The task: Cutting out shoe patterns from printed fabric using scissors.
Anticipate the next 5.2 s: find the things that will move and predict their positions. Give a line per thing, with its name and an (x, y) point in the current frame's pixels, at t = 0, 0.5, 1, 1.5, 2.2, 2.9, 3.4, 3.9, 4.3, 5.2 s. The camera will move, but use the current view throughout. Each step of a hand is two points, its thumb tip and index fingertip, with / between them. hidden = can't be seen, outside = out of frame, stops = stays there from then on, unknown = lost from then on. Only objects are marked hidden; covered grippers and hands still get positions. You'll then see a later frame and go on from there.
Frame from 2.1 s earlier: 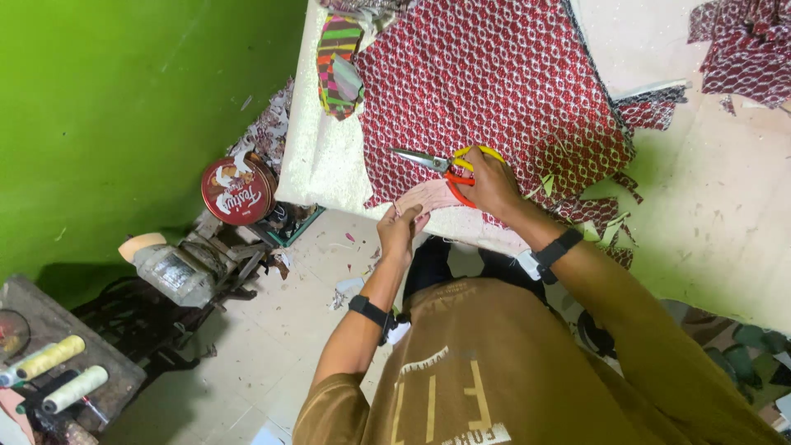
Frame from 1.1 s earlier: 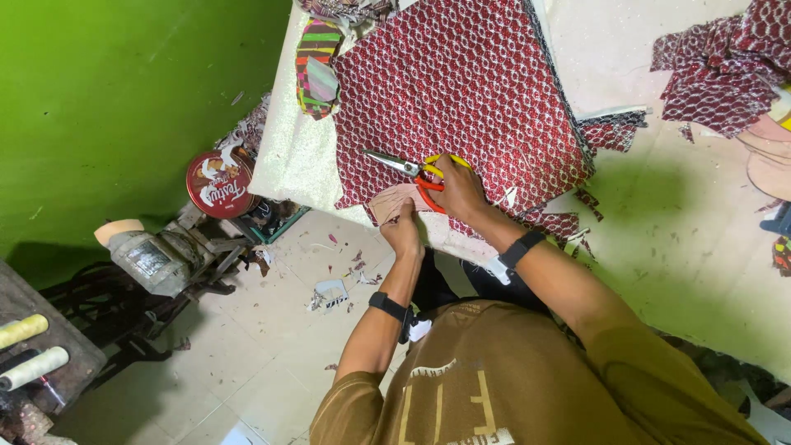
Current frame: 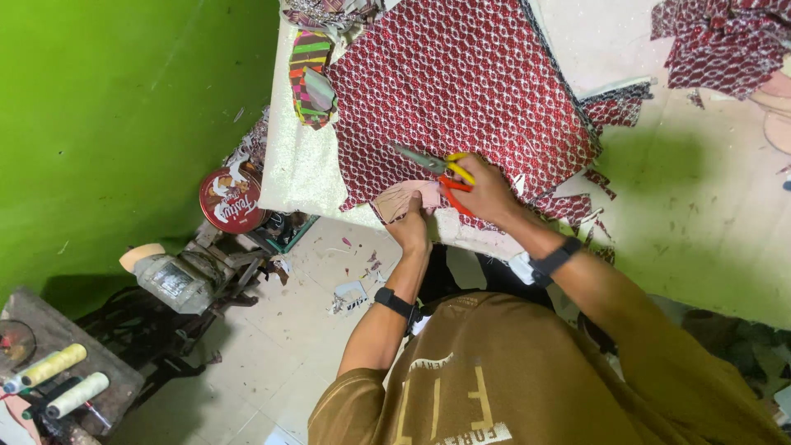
scissors with orange and yellow handles: (442, 169) (478, 255) (445, 240) (442, 232) stops
pink curved shoe pattern template: (404, 199) (400, 177) (393, 193) (399, 195) (405, 195) (403, 197) stops
large red patterned fabric sheet: (461, 101) (443, 106) (449, 109) (447, 105) (447, 113) (444, 112) (438, 114) (438, 113) stops
left hand: (416, 194)/(406, 190) (413, 175)/(400, 168) (405, 191)/(395, 186) (408, 193)/(400, 188) (414, 193)/(402, 190) (412, 195)/(401, 191) (410, 196)/(406, 194) (410, 195)/(407, 194) stops
right hand: (439, 189)/(451, 162) (488, 259)/(475, 276) (450, 246)/(436, 261) (442, 238)/(431, 258) (444, 238)/(438, 253) (437, 239)/(434, 258) (433, 243)/(434, 257) (433, 244)/(434, 257) (434, 243)/(433, 252) (435, 242)/(434, 245)

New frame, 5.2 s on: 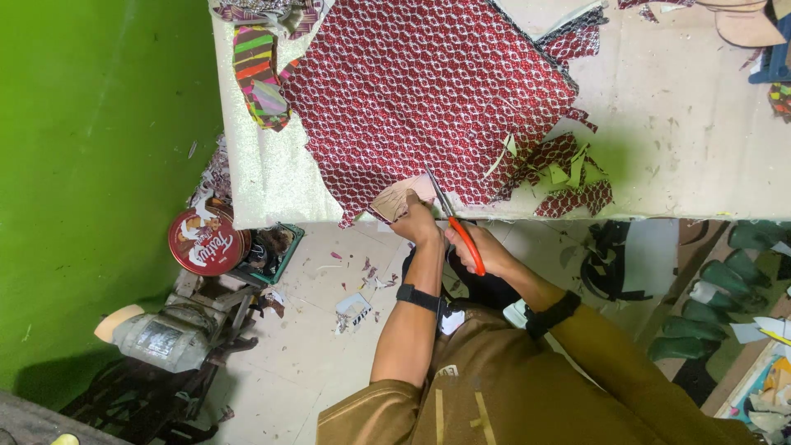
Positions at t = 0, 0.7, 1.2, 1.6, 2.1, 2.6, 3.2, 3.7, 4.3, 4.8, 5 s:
scissors with orange and yellow handles: (451, 219) (451, 218) (450, 218) (491, 221) (497, 180) (474, 158) (463, 152) stops
large red patterned fabric sheet: (425, 98) (428, 100) (425, 99) (422, 93) (423, 87) (415, 84) (405, 82) (403, 85) (409, 83) stops
left hand: (410, 191)/(408, 193) (412, 194)/(405, 194) (411, 195)/(403, 194) (408, 192)/(396, 189) (401, 190)/(393, 188) (403, 196)/(392, 193) (404, 198)/(392, 196) (404, 200)/(395, 199) (410, 198)/(398, 198) stops
right hand: (448, 230)/(446, 234) (448, 229)/(446, 235) (449, 231)/(451, 241) (503, 222)/(495, 243) (508, 169)/(510, 201) (481, 146)/(501, 177) (475, 143)/(489, 168) stops

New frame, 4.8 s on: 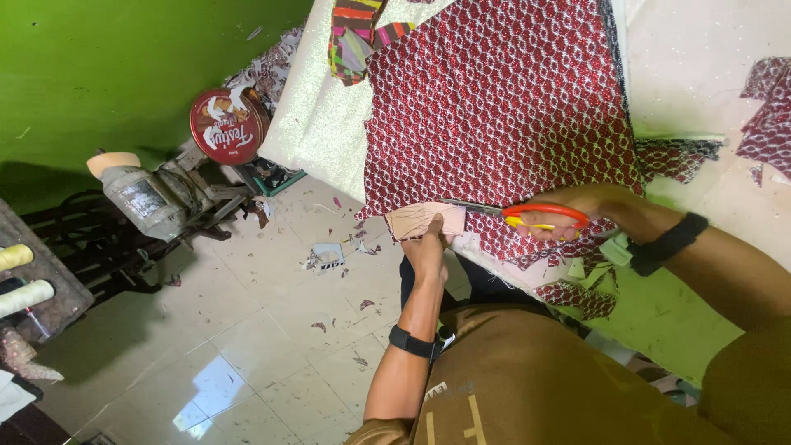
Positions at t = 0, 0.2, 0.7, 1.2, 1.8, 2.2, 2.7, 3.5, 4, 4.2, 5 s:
scissors with orange and yellow handles: (507, 213) (505, 211) (503, 214) (500, 211) (497, 212) (492, 210) (488, 207) (491, 207) (489, 203) stops
pink curved shoe pattern template: (425, 220) (427, 220) (430, 222) (428, 221) (430, 223) (430, 224) (433, 226) (438, 229) (443, 228) (445, 227) (450, 228)
left hand: (437, 217)/(427, 211) (439, 218)/(430, 213) (441, 221)/(425, 213) (442, 219)/(427, 208) (444, 220)/(431, 211) (444, 222)/(432, 211) (446, 223)/(435, 213) (453, 227)/(441, 214) (456, 227)/(439, 213) (458, 226)/(440, 211) (464, 228)/(448, 212)
right hand: (522, 217)/(527, 236) (521, 212)/(524, 235) (515, 215)/(520, 237) (512, 213)/(520, 236) (506, 214)/(510, 233) (506, 217)/(514, 231) (505, 216)/(513, 228) (512, 220)/(524, 220) (509, 205)/(520, 222) (506, 206)/(520, 225) (505, 198)/(520, 221)

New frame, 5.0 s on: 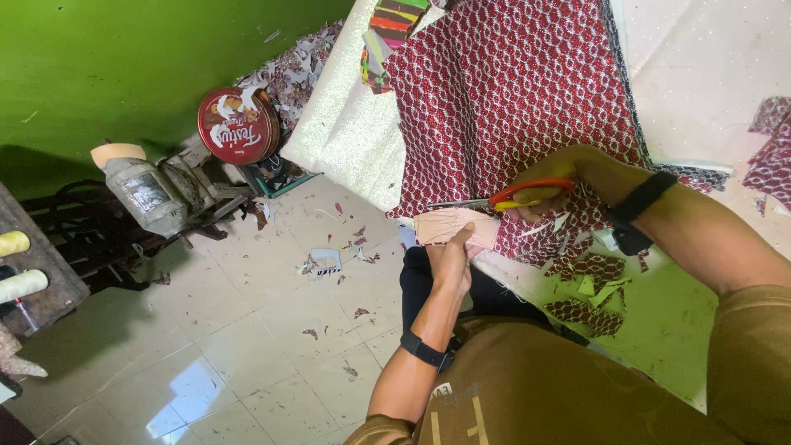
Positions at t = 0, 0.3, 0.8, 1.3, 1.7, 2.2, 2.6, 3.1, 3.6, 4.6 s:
scissors with orange and yellow handles: (493, 200) (493, 199) (515, 200) (518, 197) (494, 207) (484, 211) (539, 217) (525, 218) (503, 215) (480, 213)
pink curved shoe pattern template: (456, 226) (457, 226) (459, 226) (459, 229) (456, 234) (453, 237) (449, 242) stops
large red patterned fabric sheet: (518, 115) (518, 113) (517, 114) (522, 121) (523, 129) (518, 131) (513, 134) (511, 136) (509, 133) (501, 130)
left hand: (471, 227)/(455, 211) (471, 227)/(458, 212) (472, 226)/(461, 213) (472, 228)/(456, 215) (468, 233)/(451, 219) (440, 231)/(439, 227) (436, 234)/(434, 231) (435, 240)/(433, 235) stops
right hand: (516, 199)/(527, 224) (517, 195)/(532, 217) (546, 210)/(540, 223) (509, 240)/(516, 214) (483, 239)/(494, 215) (479, 243)/(490, 222) (556, 240)/(543, 232) (551, 235)/(542, 221) (530, 231)/(520, 216) (500, 218)/(502, 220)

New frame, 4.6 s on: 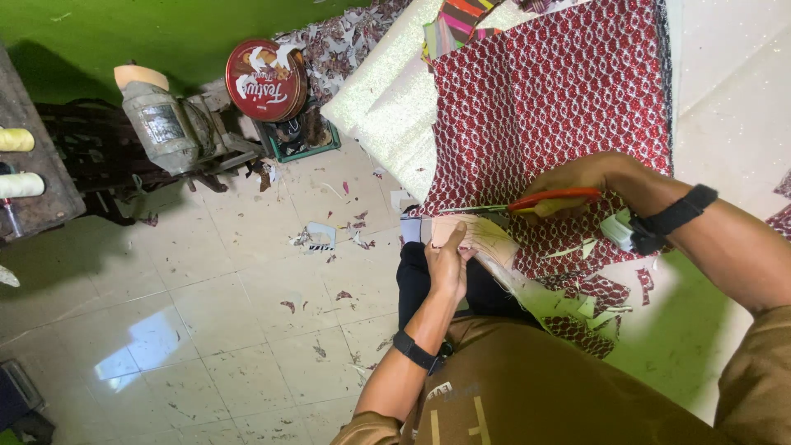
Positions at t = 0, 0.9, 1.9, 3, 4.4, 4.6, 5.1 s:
scissors with orange and yellow handles: (512, 206) (502, 204) (490, 203) (508, 196) (496, 200) (494, 201) (566, 208)
pink curved shoe pattern template: (475, 235) (475, 235) (480, 234) (488, 243) (491, 249) (490, 247) (493, 230)
large red patterned fabric sheet: (554, 126) (557, 126) (558, 126) (558, 132) (568, 133) (571, 133) (572, 143)
left hand: (461, 225)/(458, 219) (463, 224)/(459, 222) (468, 223)/(465, 220) (482, 230)/(481, 225) (485, 234)/(485, 227) (483, 233)/(485, 227) (486, 216)/(481, 218)
right hand: (535, 212)/(530, 218) (529, 219)/(530, 211) (507, 217)/(510, 213) (530, 204)/(522, 201) (519, 212)/(524, 208) (518, 211)/(525, 213) (583, 238)/(576, 229)

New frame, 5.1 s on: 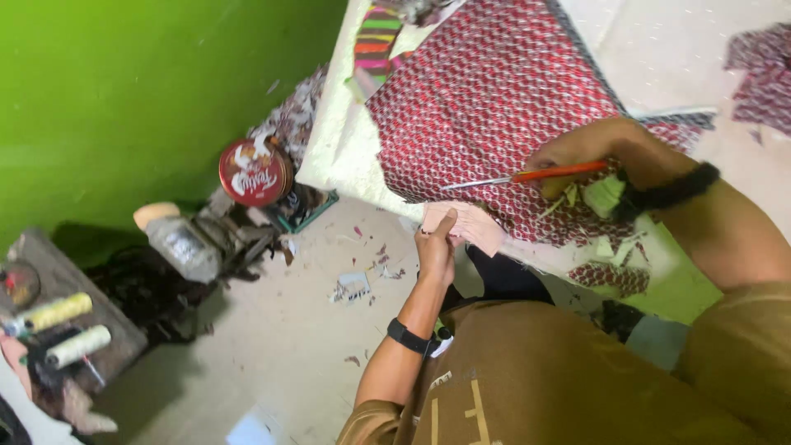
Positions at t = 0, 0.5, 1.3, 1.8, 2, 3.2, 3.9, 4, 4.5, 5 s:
scissors with orange and yellow handles: (517, 178) (617, 210) (722, 231) outside (771, 268) (515, 242) (517, 238) (519, 232) (626, 251) (764, 244)
pink curved shoe pattern template: (463, 222) (557, 222) (680, 196) outside (565, 221) (463, 257) (460, 253) (469, 261) (521, 232) (688, 226)
large red patterned fabric sheet: (498, 119) (567, 122) (699, 166) outside outside (658, 157) (641, 151) (646, 159) stops
left hand: (452, 213)/(449, 216) (549, 206)/(546, 200) (723, 184)/(725, 174) outside (586, 206)/(575, 217) (477, 240)/(482, 230) (475, 238)/(478, 230) (484, 245)/(488, 233) (534, 209)/(538, 198) (708, 206)/(709, 203)
right hand: (542, 199)/(535, 192) (577, 242)/(595, 224) (681, 255)/(691, 252) outside (757, 289)/(745, 286) (529, 257)/(510, 258) (527, 257)/(517, 262) (529, 251)/(519, 257) (620, 284)/(611, 267) (692, 280)/(722, 252)

